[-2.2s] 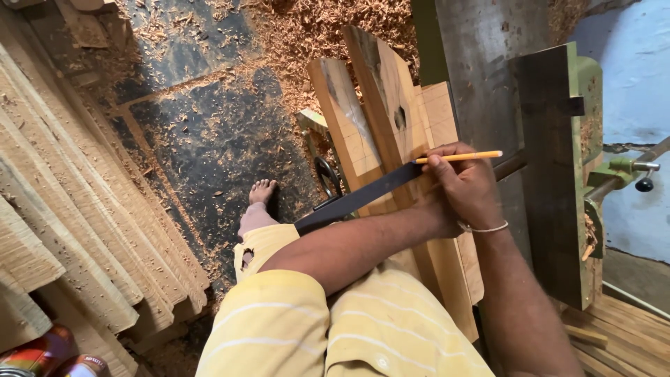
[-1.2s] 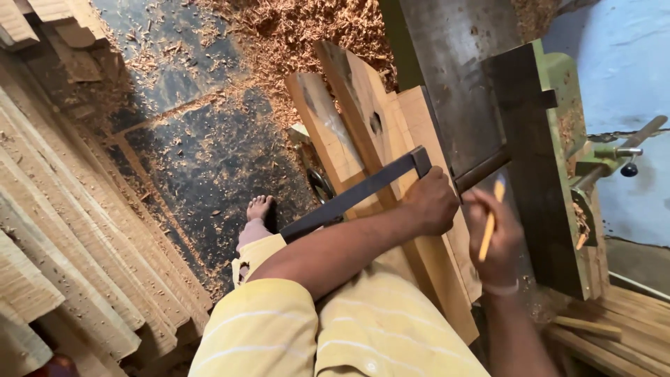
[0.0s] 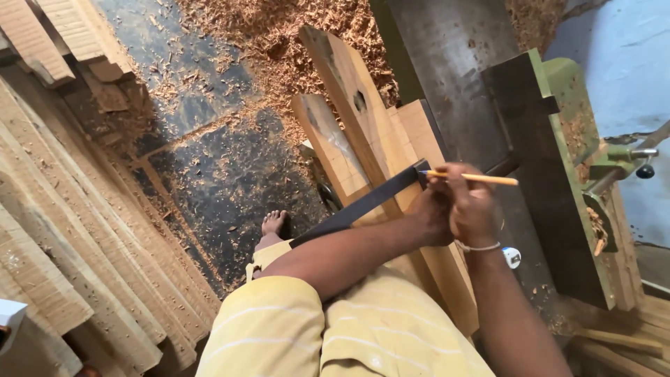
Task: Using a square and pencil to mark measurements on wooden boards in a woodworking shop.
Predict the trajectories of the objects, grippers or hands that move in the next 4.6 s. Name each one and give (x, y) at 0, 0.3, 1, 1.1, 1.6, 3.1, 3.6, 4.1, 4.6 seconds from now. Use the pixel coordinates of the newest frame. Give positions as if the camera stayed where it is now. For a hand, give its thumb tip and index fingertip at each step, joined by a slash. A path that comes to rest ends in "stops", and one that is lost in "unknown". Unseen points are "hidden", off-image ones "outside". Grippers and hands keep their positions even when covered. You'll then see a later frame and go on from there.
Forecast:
dark metal try square: (377, 196) (374, 190) (370, 190) (371, 189) (372, 187) (377, 176) (413, 170) (506, 256) (497, 270)
yellow pencil: (469, 177) (446, 162) (432, 159) (434, 158) (436, 156) (470, 165) (457, 246) (447, 305) (449, 319)
long angled wooden board with dark knot: (396, 168) (397, 156) (486, 191) stops
left hand: (447, 222)/(440, 216) (446, 222)/(441, 216) (398, 227)/(400, 217) (395, 229)/(398, 218) (445, 211)/(450, 197) (461, 208)/(467, 194) (514, 201)/(492, 188) (563, 236)/(579, 239) (514, 240)/(518, 217)
right hand: (458, 169)/(445, 168) (425, 159)/(421, 159) (408, 160)/(407, 161) (409, 159)/(408, 161) (411, 158)/(412, 158) (446, 154)/(444, 150) (517, 275)/(516, 266) (444, 291)/(457, 275) (451, 303)/(465, 296)

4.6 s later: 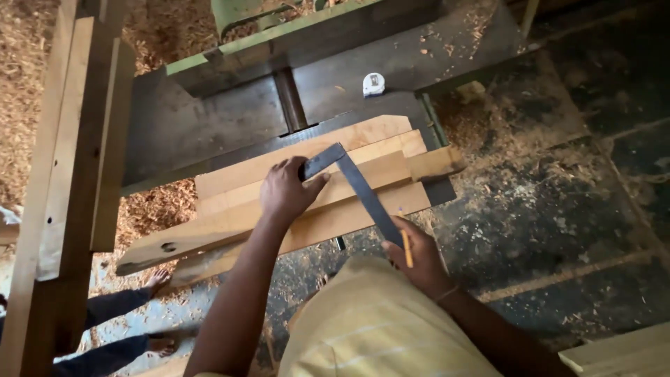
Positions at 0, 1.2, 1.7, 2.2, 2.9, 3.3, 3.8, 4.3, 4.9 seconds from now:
dark metal try square: (360, 187) (381, 194) (380, 192) (380, 191) (378, 192) (379, 190) (376, 193) (380, 193) (383, 193)
yellow pencil: (406, 247) (429, 166) (413, 160) (405, 155) (402, 170) (393, 166) (435, 215) (452, 193) (450, 180)
left hand: (323, 177)/(308, 165) (349, 160)/(337, 144) (350, 161)/(337, 143) (349, 161)/(336, 142) (348, 161)/(336, 142) (348, 159)/(336, 141) (349, 159)/(330, 148) (347, 161)/(335, 145) (349, 163)/(339, 143)
right hand: (383, 249)/(389, 221) (414, 162)/(416, 160) (403, 157)/(403, 154) (394, 155)/(394, 149) (392, 171)/(392, 174) (387, 162)/(391, 163) (427, 220)/(425, 211) (437, 194)/(436, 190) (439, 178)/(438, 177)

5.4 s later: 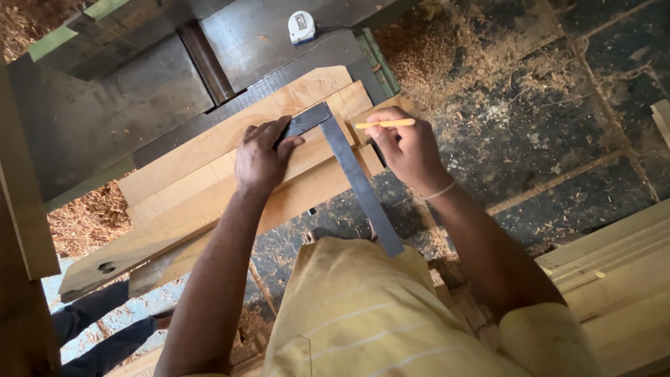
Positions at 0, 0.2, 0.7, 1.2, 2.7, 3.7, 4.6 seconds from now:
dark metal try square: (351, 164) (350, 164) (350, 166) (341, 168) (343, 167) (345, 172) (329, 174)
yellow pencil: (383, 124) (364, 118) (353, 137) (399, 118) (377, 124) (323, 97) (416, 131)
left hand: (304, 139)/(286, 117) (303, 139)/(286, 118) (303, 140)/(286, 119) (304, 137)/(281, 124) (304, 141)/(278, 125) (305, 146)/(283, 129) (291, 147)/(268, 133)
right hand: (371, 127)/(372, 121) (352, 120)/(353, 113) (346, 137)/(349, 136) (385, 122)/(383, 121) (365, 128)/(364, 123) (320, 118)/(335, 122) (405, 134)/(404, 129)

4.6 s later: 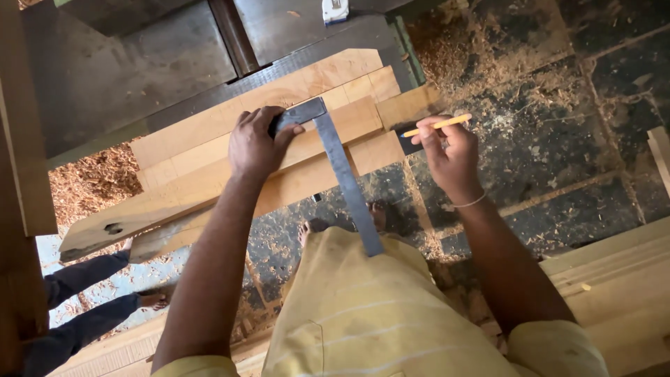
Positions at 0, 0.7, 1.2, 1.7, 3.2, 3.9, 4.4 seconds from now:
dark metal try square: (339, 161) (339, 161) (340, 161) (341, 162) (221, 352) (226, 312) outside
yellow pencil: (434, 126) (394, 114) (372, 108) (348, 119) (336, 122) (268, 182) (265, 198)
long angled wooden board with dark knot: (251, 174) (251, 174) (251, 174) (251, 174) (209, 213) (214, 214) (221, 222)
left hand: (303, 129)/(282, 113) (304, 130)/(281, 111) (303, 130)/(279, 112) (303, 131)/(280, 113) (227, 308)/(239, 306) (234, 326)/(222, 319) outside
right hand: (424, 127)/(422, 123) (380, 115)/(379, 113) (359, 112)/(359, 106) (342, 123)/(339, 116) (314, 132)/(313, 128) (271, 201)/(249, 180) (268, 225)/(245, 199)

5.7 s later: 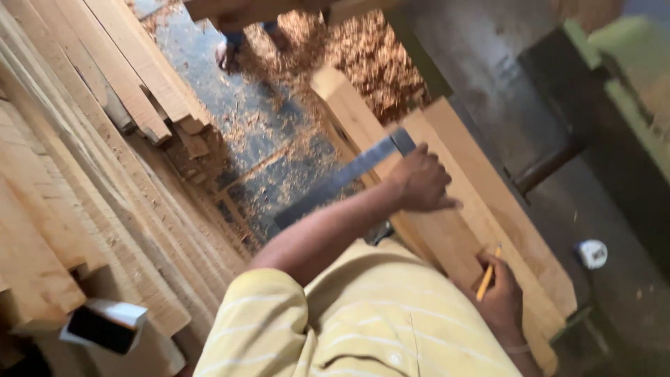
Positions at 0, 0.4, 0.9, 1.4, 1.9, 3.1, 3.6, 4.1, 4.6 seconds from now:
dark metal try square: (354, 169) (351, 185) (352, 196) (372, 212) (366, 214) (572, 271) (527, 309) (515, 306) (511, 304)
yellow pencil: (488, 274) (512, 253) (409, 159) (395, 170) (383, 172) (497, 343) (469, 349) outside outside
long angled wooden board with dark knot: (440, 225) (481, 191) stops
left hand: (462, 210)/(433, 191) (437, 210)/(433, 206) (440, 208)/(446, 196) (473, 235)/(479, 223) (450, 227)/(457, 223) (600, 218)/(580, 236) (552, 279)/(565, 254) (546, 273)/(555, 250) (542, 273)/(551, 245)
right hand: (454, 282)/(483, 258) (489, 247)/(496, 233) (393, 157)/(389, 155) (377, 172)/(377, 172) (367, 171)/(372, 167) (477, 327)/(508, 315) (461, 329)/(493, 328) outside (565, 373)/(558, 369)

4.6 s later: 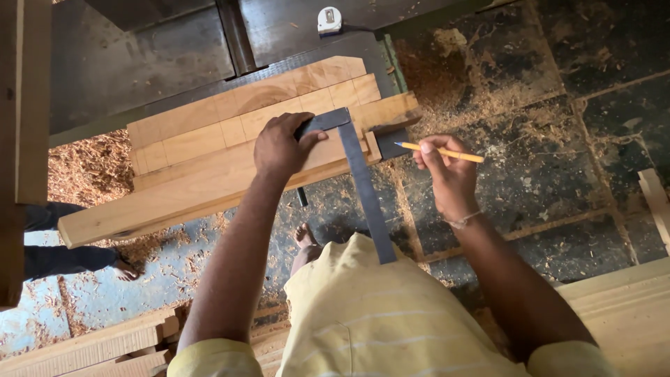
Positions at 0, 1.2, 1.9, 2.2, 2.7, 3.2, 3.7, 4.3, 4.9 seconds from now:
dark metal try square: (359, 169) (359, 169) (357, 168) (361, 174) (412, 173) (447, 145) (415, 125) (262, 119) (180, 293)
yellow pencil: (440, 151) (374, 131) (374, 142) (395, 208) (454, 212) (466, 211) (432, 198) (322, 176) (296, 218)
long angled wooden board with dark knot: (230, 182) (230, 182) (230, 182) (230, 182) (230, 182) (242, 210) (201, 201) (185, 236) (238, 252)
left hand: (329, 138)/(309, 117) (328, 138)/(310, 118) (326, 137)/(307, 119) (323, 145)/(302, 128) (309, 227)/(277, 190) (247, 234)/(226, 194) (227, 215)/(201, 188) (195, 230)/(162, 192) (190, 203)/(192, 210)
right hand: (425, 145)/(423, 147) (364, 131)/(363, 123) (358, 144)/(363, 146) (384, 210)/(380, 193) (430, 230)/(441, 206) (436, 210)/(454, 189) (404, 198)/(425, 177) (296, 183)/(300, 155) (282, 238)/(273, 215)

